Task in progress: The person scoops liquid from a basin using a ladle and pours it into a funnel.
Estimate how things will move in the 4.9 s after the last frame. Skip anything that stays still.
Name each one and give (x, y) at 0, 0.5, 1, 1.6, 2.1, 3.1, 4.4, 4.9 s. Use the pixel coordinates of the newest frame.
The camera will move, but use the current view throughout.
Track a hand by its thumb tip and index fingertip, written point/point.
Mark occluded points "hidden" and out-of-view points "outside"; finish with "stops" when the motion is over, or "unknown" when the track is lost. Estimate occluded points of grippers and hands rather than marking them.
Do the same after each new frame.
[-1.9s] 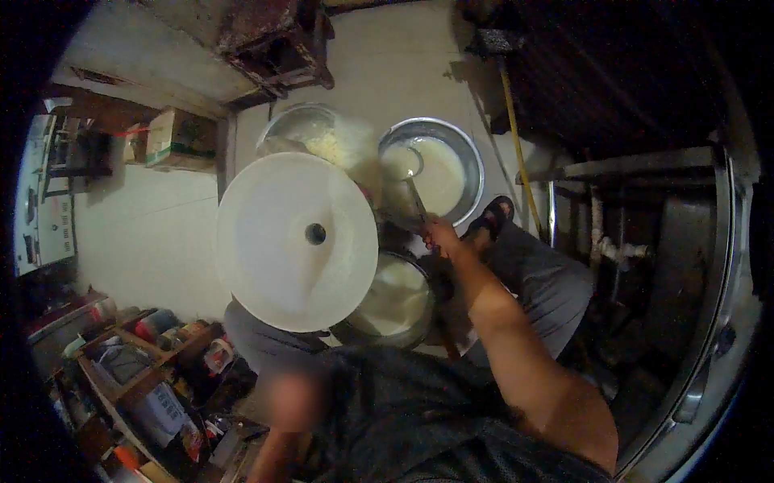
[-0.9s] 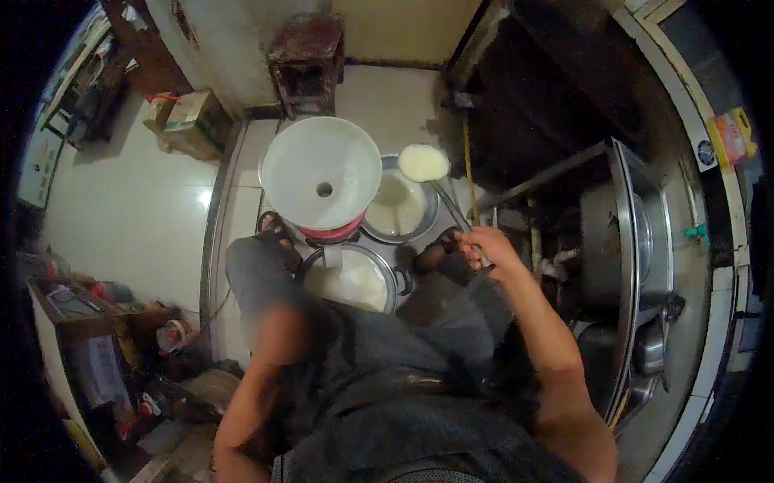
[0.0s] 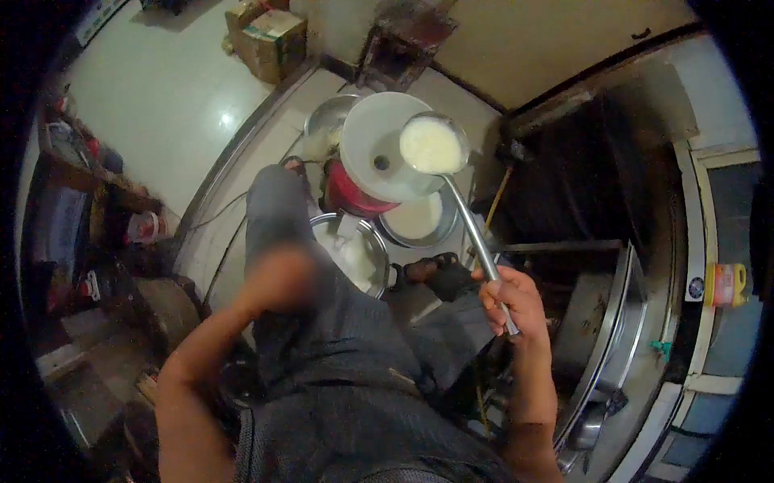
right hand: (491, 285)/(479, 276) (477, 297)/(466, 285) (477, 298)/(468, 285) (476, 297)/(468, 285) (474, 296)/(468, 284) (471, 297)/(465, 284) (468, 292)/(463, 280) (464, 290)/(462, 278)

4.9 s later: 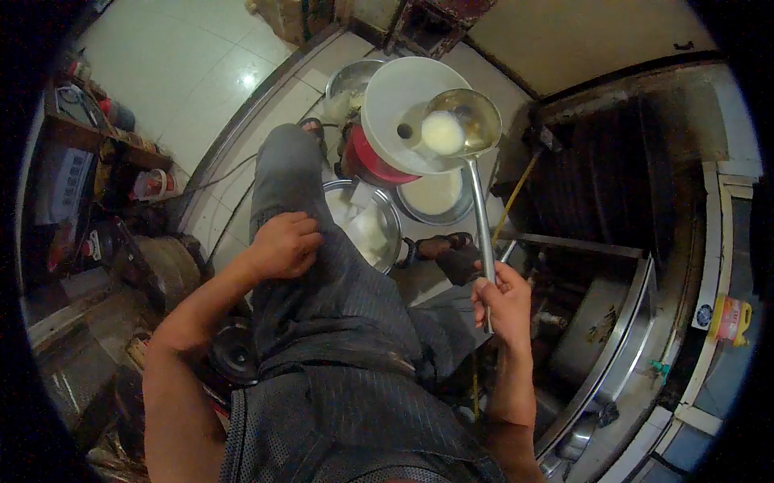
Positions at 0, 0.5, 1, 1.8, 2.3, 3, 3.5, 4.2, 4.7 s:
long-handled steel ladle: (473, 167) (475, 163) (474, 165) (465, 195) (438, 181) (453, 197) (523, 201) (497, 161) (469, 173)
left hand: (310, 252)/(310, 246) (310, 252)/(311, 245) (311, 256)/(316, 248) (301, 244)/(314, 234) (304, 242)/(320, 228) (298, 247)/(306, 235) (308, 253)/(316, 242) (308, 254)/(309, 247) (311, 255)/(309, 247)
right hand: (478, 281)/(477, 267) (473, 279)/(476, 263) (470, 287)/(484, 266) (448, 222)/(458, 225) (424, 211)/(425, 215) (439, 236)/(439, 240) (516, 257)/(513, 258) (524, 283)/(512, 269) (495, 295)/(485, 277)

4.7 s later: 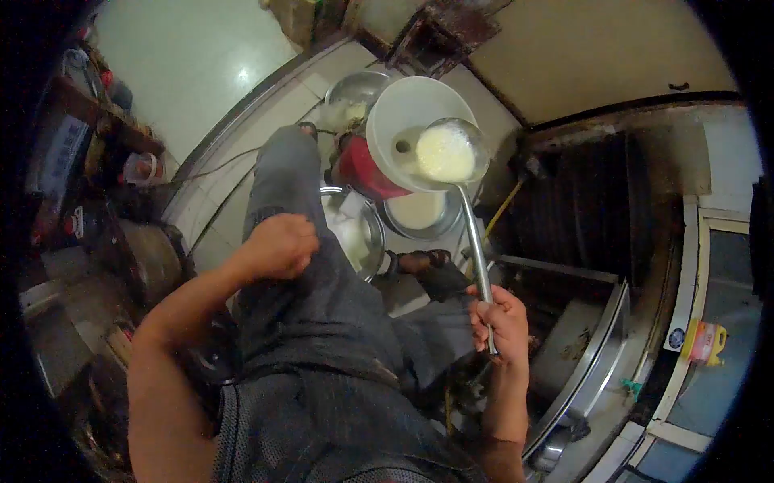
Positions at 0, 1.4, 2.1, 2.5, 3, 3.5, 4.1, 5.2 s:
long-handled steel ladle: (464, 193) hidden (471, 192) (469, 191) (469, 190) (470, 189) (471, 188) (510, 196)
left hand: (304, 258)/(303, 250) (303, 253)/(303, 248) (303, 253)/(301, 248) (304, 257)/(303, 249) (304, 255)/(302, 249) (304, 256)/(302, 248) (305, 255)/(303, 250) (311, 253)/(318, 246)

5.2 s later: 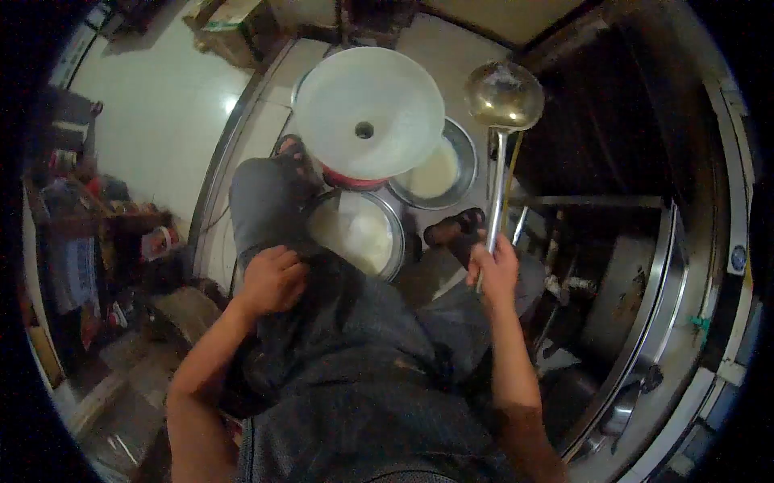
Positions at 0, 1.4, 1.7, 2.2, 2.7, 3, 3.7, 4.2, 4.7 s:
long-handled steel ladle: (502, 140) (421, 172) (449, 174) (524, 155) (452, 137) (423, 154) (425, 158) stops
left hand: (298, 280)/(302, 272) (290, 273)/(290, 267) (291, 283)/(292, 270) (295, 287)/(297, 275) (296, 291)/(292, 283) stops
right hand: (476, 246)/(477, 236) (418, 209)/(418, 212) (445, 220)/(445, 225) (539, 239)/(529, 240) (512, 278)/(497, 269) (482, 288)/(472, 278) stops

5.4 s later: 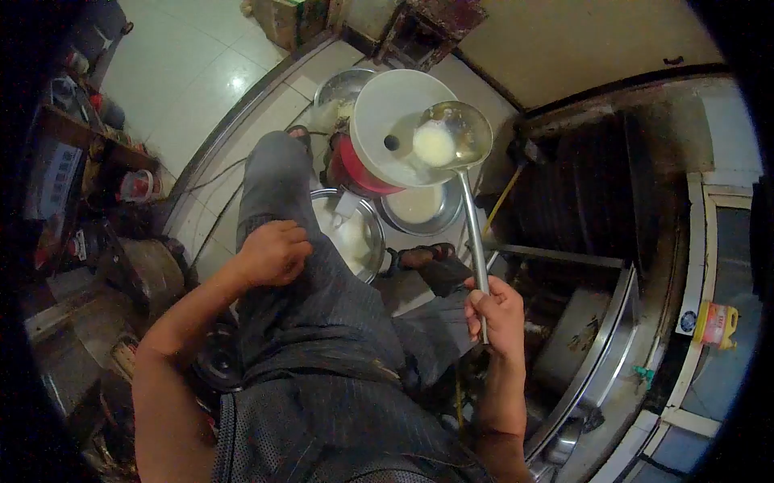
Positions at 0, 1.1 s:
right hand: (474, 292)/(468, 285) (455, 300)/(462, 288)

